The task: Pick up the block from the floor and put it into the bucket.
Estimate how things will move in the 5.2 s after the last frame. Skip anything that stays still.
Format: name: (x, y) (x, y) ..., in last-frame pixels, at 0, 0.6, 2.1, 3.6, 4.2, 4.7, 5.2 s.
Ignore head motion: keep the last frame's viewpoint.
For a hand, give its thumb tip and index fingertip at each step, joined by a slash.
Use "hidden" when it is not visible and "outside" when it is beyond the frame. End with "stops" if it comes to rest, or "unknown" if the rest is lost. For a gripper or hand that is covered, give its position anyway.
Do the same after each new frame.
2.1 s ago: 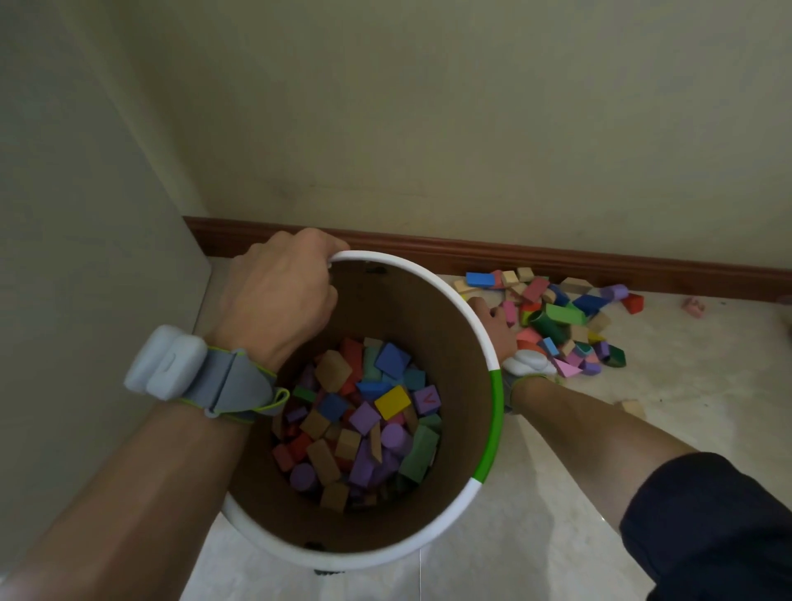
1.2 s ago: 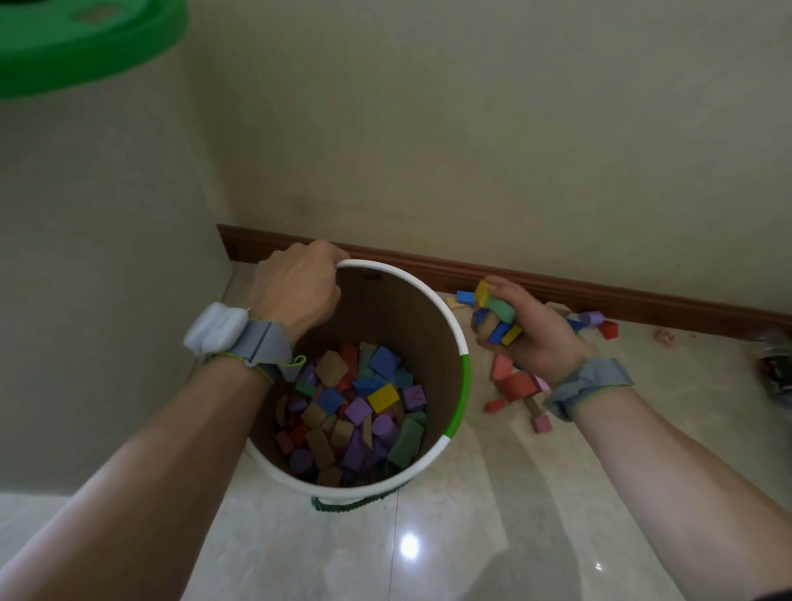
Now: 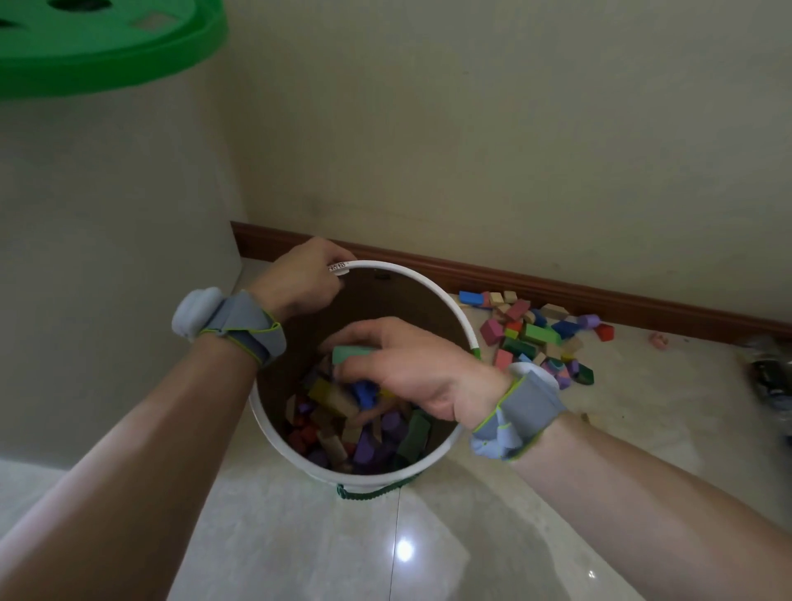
bucket with white and green rim: (364, 377) (362, 380) (393, 392) (406, 383) (401, 383) (395, 386) (390, 387)
handful of yellow, teal, blue and plain blocks: (349, 382) (347, 408) (360, 420) stops
handful of red, pink and plain blocks: (524, 376) (524, 376) (525, 386) (524, 290) (440, 335) (413, 398) (413, 398)
left hand: (339, 282)/(362, 275) (339, 279)/(365, 268) (397, 277)/(411, 265) (403, 274)/(413, 263) (401, 276)/(411, 266) (400, 274)/(408, 262) (399, 275)/(406, 259)
right hand: (337, 374)/(318, 355) (371, 380)/(357, 357) (494, 386)/(512, 370) (501, 247)/(505, 243) (439, 346)/(414, 300) (516, 275)/(506, 267) (486, 385)/(510, 348)

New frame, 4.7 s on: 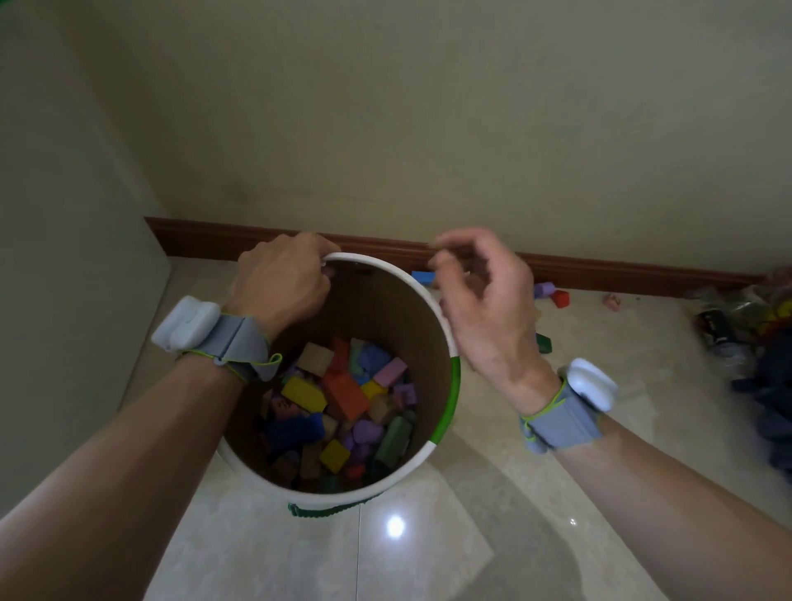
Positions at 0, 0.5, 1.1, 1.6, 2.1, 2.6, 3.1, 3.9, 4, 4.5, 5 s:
handful of coral, green, blue and plain blocks: (472, 332) (472, 332) (479, 333) (487, 345) (489, 364) (496, 361) (501, 257) (372, 348) (356, 355) hidden hidden
left hand: (330, 262)/(339, 247) (331, 263)/(339, 243) (336, 260)/(347, 242) (339, 260)/(350, 243) (339, 260)/(348, 245) (340, 258)/(346, 241) (337, 262)/(344, 247) (317, 267)/(340, 251) (318, 270)/(342, 253) (348, 263)/(351, 257) (366, 262)/(368, 255)
right hand: (444, 252)/(432, 245) (443, 366)/(466, 325) (454, 335)/(473, 315) (451, 363)/(470, 339) (460, 374)/(477, 366) (478, 334)/(480, 358) (491, 212)/(464, 244) (340, 326)/(340, 334) (340, 346)/(333, 337) (341, 372)/(319, 378) (507, 311)/(530, 289)

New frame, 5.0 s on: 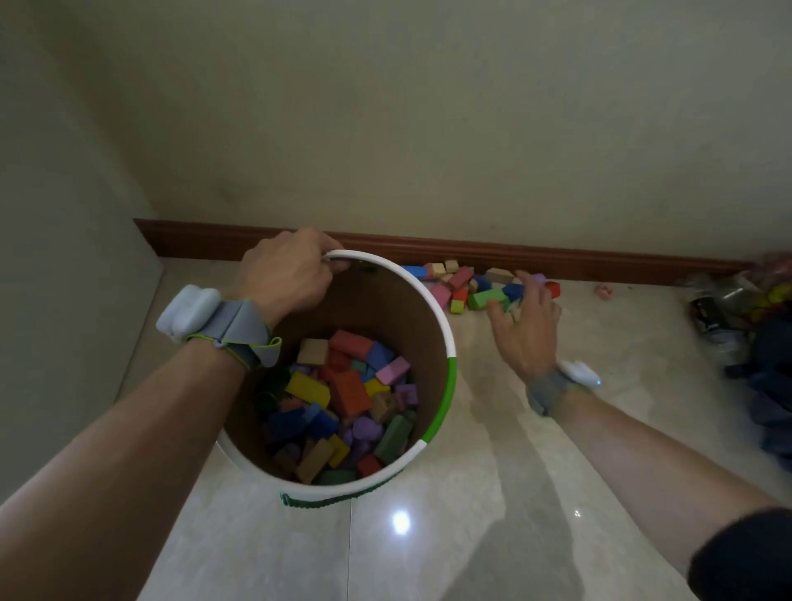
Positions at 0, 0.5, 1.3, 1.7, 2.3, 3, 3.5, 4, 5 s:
bucket with white and green rim: (337, 375) (367, 366) (381, 368) (383, 364) (380, 366) (360, 364) (353, 365) (350, 365) (336, 365)
handful of purple, pink, dark green and plain blocks: (524, 334) (524, 334) (523, 329) (519, 331) (513, 343) (496, 322) (400, 299) (362, 349) hidden
left hand: (347, 255)/(349, 249) (384, 243)/(383, 235) (396, 239)/(398, 232) (395, 239)/(397, 235) (383, 244)/(382, 239) (328, 255)/(335, 244) (305, 268)/(327, 249) (306, 269)/(325, 247) (293, 263)/(309, 226)
right hand: (494, 302)/(516, 279) (492, 346)/(527, 309) (489, 337)/(503, 315) (485, 332)/(499, 316) (484, 346)/(494, 333) (492, 280)/(488, 295) (377, 246)/(355, 269) (336, 341)/(329, 319) (476, 329)/(521, 300)

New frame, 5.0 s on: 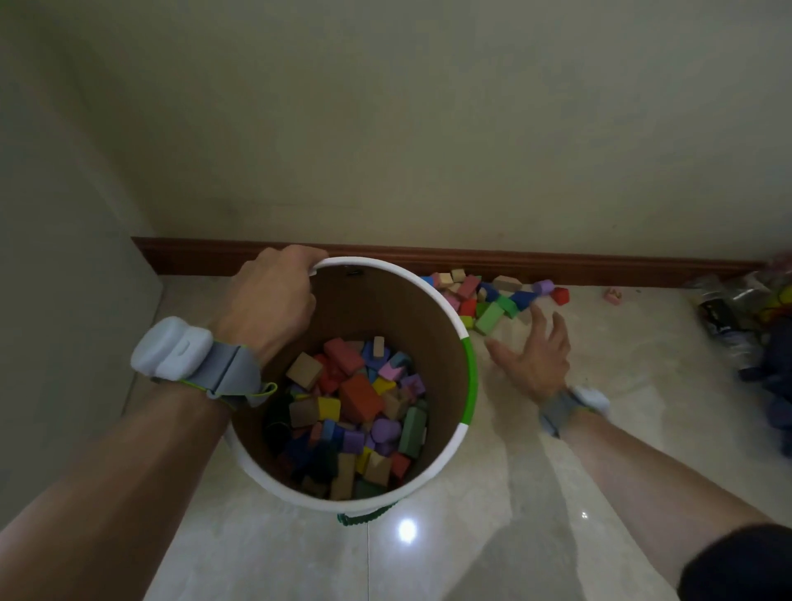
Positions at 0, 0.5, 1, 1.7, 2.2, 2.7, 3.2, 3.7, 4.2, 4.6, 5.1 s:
bucket with white and green rim: (350, 387) (350, 382) (350, 384) (355, 381) (354, 375) (351, 370) (342, 376) (340, 386) stops
handful of green, red and blue blocks: (486, 310) (482, 301) (489, 302) (491, 310) (492, 328) (495, 351) (503, 361) (512, 336) (383, 324) (367, 378) (365, 364)
left hand: (303, 282)/(319, 243) (308, 265)/(329, 232) (309, 264)/(331, 229) (313, 267)/(333, 230) (313, 268)/(328, 233) (311, 269)/(326, 237) (296, 279)/(307, 245) (287, 287)/(296, 251) stops
right hand: (488, 341)/(532, 310) (453, 310)/(475, 278) (464, 299)/(484, 275) (465, 316)/(483, 306) (460, 349)/(472, 328) (477, 361)/(482, 358) (492, 361)/(495, 359) (495, 334)/(495, 325) (369, 315)/(352, 297) (356, 386)/(333, 374) (367, 356)/(348, 330)

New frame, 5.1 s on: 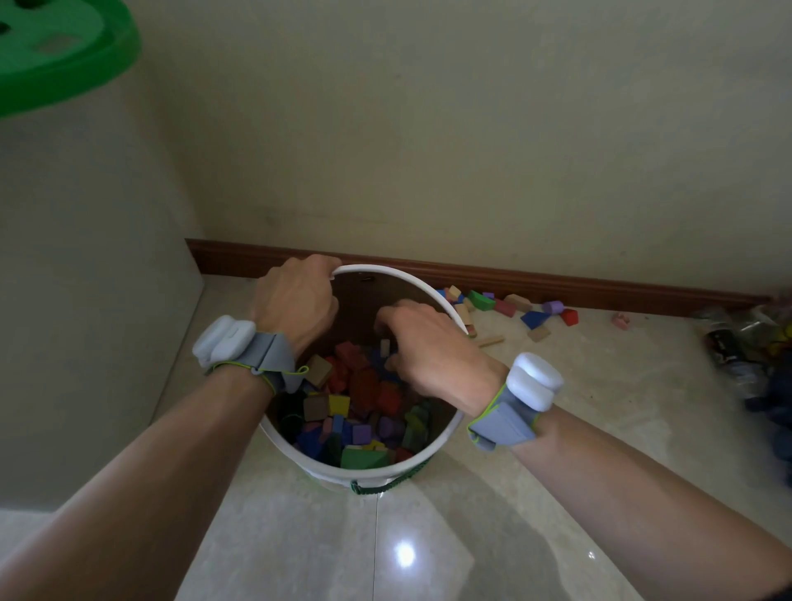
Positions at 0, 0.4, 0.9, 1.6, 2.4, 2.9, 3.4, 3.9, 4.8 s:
bucket with white and green rim: (364, 377) (366, 378) (351, 379) (340, 356) (347, 358) (348, 356) (345, 352) (343, 353) (348, 359)
handful of green, red and blue blocks: (390, 354) (402, 392) (402, 392) hidden hidden hidden hidden hidden hidden
handful of plain wooden and magenta blocks: (463, 315) (463, 315) (463, 315) (463, 315) (461, 305) (464, 311) (468, 340) (477, 351) (443, 287)
left hand: (326, 286)/(335, 255) (324, 284)/(334, 254) (320, 285)/(334, 256) (316, 258)/(333, 234) (319, 256)/(338, 234) (320, 258)/(338, 237) (319, 258)/(333, 237) (313, 264)/(326, 239) (309, 271)/(319, 252)
right hand: (390, 351)/(374, 327) (413, 262)/(405, 256) (498, 401)/(532, 377) (430, 332)/(459, 297) (437, 304)/(449, 293) (439, 307)/(455, 303) (438, 332)/(446, 325) (463, 340)/(466, 336) (425, 235)/(394, 263)

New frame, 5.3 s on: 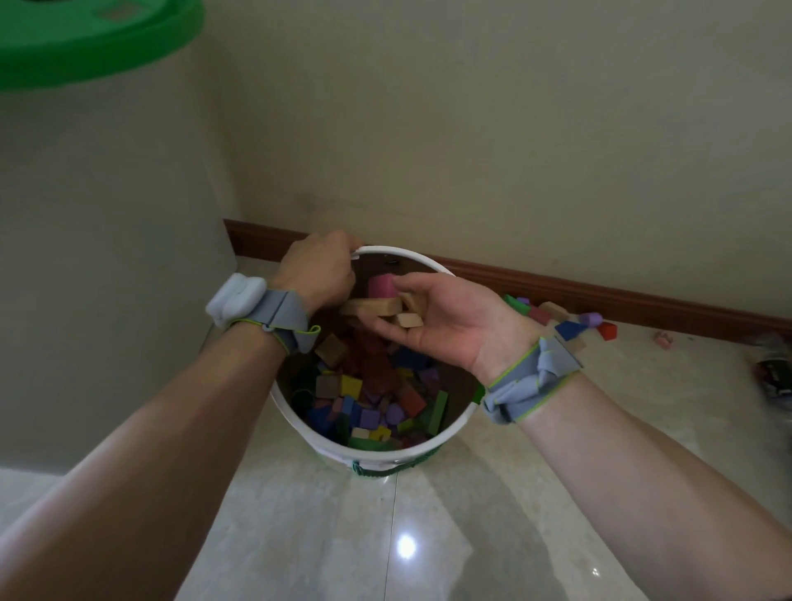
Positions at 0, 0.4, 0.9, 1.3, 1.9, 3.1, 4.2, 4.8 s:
handful of plain wooden and magenta blocks: (387, 305) (402, 332) (400, 374) (344, 349) stops
handful of pink, purple and green blocks: (526, 309) (526, 309) (526, 309) (526, 309) (526, 309) (523, 311) (518, 366) (537, 308)
left hand: (348, 264)/(357, 249) (348, 264)/(360, 249) (346, 267)/(359, 251) (343, 268)/(355, 241) (346, 257)/(357, 238) (365, 242)/(379, 228) (351, 250)/(360, 228) (342, 259)/(342, 240)
right hand: (383, 287)/(370, 285) (369, 307)/(363, 305) (398, 348)/(391, 341) (515, 297)/(517, 289) (486, 353)/(511, 318) (496, 317)/(516, 302) (506, 371)/(510, 367) (532, 287)/(531, 288)

